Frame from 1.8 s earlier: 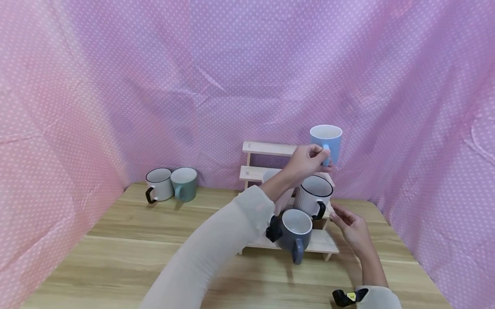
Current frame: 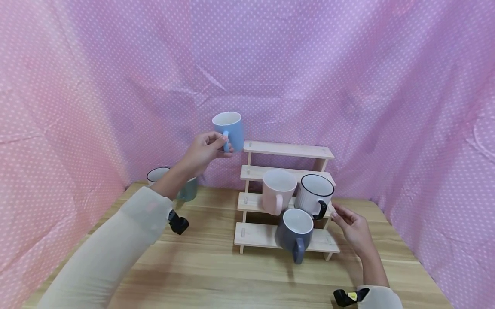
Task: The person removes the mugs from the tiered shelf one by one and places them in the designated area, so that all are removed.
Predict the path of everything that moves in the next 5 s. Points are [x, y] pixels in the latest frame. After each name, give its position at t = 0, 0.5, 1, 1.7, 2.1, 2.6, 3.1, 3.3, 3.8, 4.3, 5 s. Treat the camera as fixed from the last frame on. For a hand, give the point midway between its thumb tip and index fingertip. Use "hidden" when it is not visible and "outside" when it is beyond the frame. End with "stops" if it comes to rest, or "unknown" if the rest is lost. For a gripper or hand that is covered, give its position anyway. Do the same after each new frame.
light blue mug: [228, 131] [217, 144] [213, 158] [212, 176] [211, 184] stops
left hand: [226, 141] [213, 153] [208, 169] [207, 187] [205, 194] [204, 198] [204, 199] [204, 199] [202, 198] [200, 191] [220, 191]

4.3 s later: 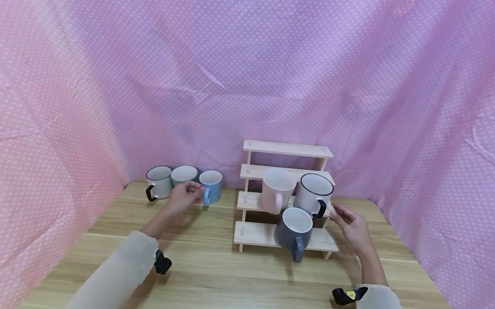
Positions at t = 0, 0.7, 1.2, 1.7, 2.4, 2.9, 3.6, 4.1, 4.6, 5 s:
left hand: [199, 190] [219, 190] [241, 196] [259, 206] [278, 216] [282, 214] [283, 208] [278, 205] [272, 203] [264, 201]

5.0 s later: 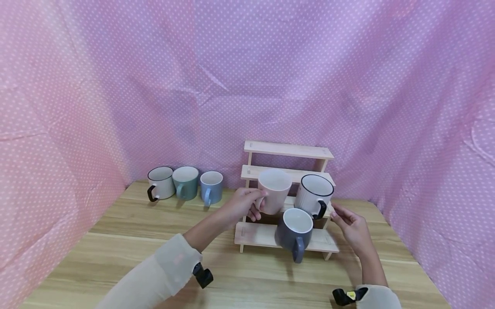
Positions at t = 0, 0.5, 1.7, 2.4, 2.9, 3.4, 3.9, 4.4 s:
pale pink mug: [274, 191] [266, 191] [213, 180] [178, 184] [154, 192] [141, 200] [136, 206] [136, 205]
left hand: [264, 200] [251, 199] [196, 191] [159, 198] [134, 207] [121, 214] [115, 219] [116, 220]

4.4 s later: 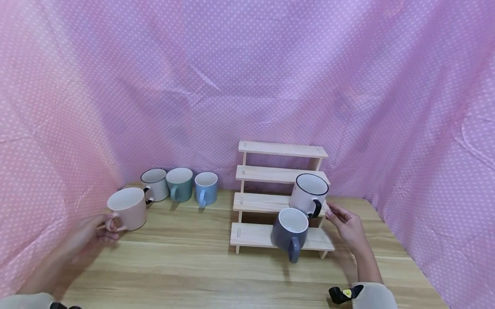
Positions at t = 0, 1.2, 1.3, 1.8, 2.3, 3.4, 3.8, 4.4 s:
left hand: [107, 224] [105, 217] [101, 213] [114, 196] [146, 184] [217, 184] [244, 189] [274, 196]

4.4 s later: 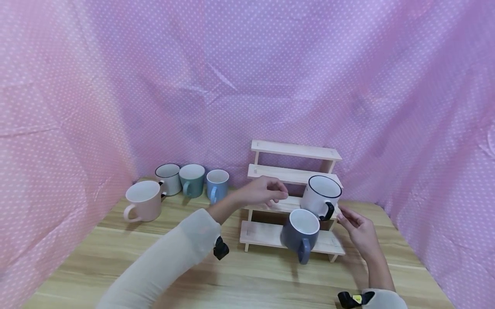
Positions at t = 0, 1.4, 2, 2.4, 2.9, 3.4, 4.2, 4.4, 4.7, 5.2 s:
white mug with black rim and handle: [322, 197] [322, 197] [322, 197] [323, 195] [322, 196] [322, 196] [322, 195] [324, 194] [326, 191] [326, 186]
left hand: [286, 197] [329, 217] [336, 220] [339, 218] [339, 214] [339, 213] [338, 212] [337, 212] [337, 210] [335, 203]

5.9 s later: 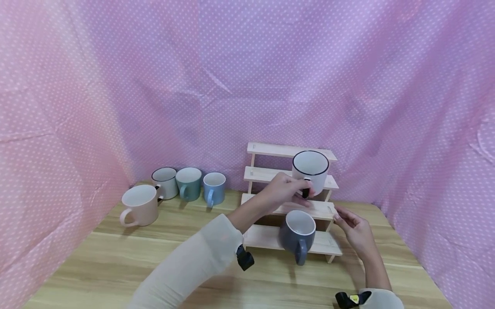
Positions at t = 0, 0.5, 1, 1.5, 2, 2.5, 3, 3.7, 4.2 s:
white mug with black rim and handle: [310, 173] [290, 168] [267, 167] [238, 169] [217, 179] [200, 193] [188, 205] [174, 211] [174, 210]
left hand: [313, 190] [281, 185] [253, 183] [222, 183] [200, 192] [184, 203] [171, 204] [160, 220] [161, 223]

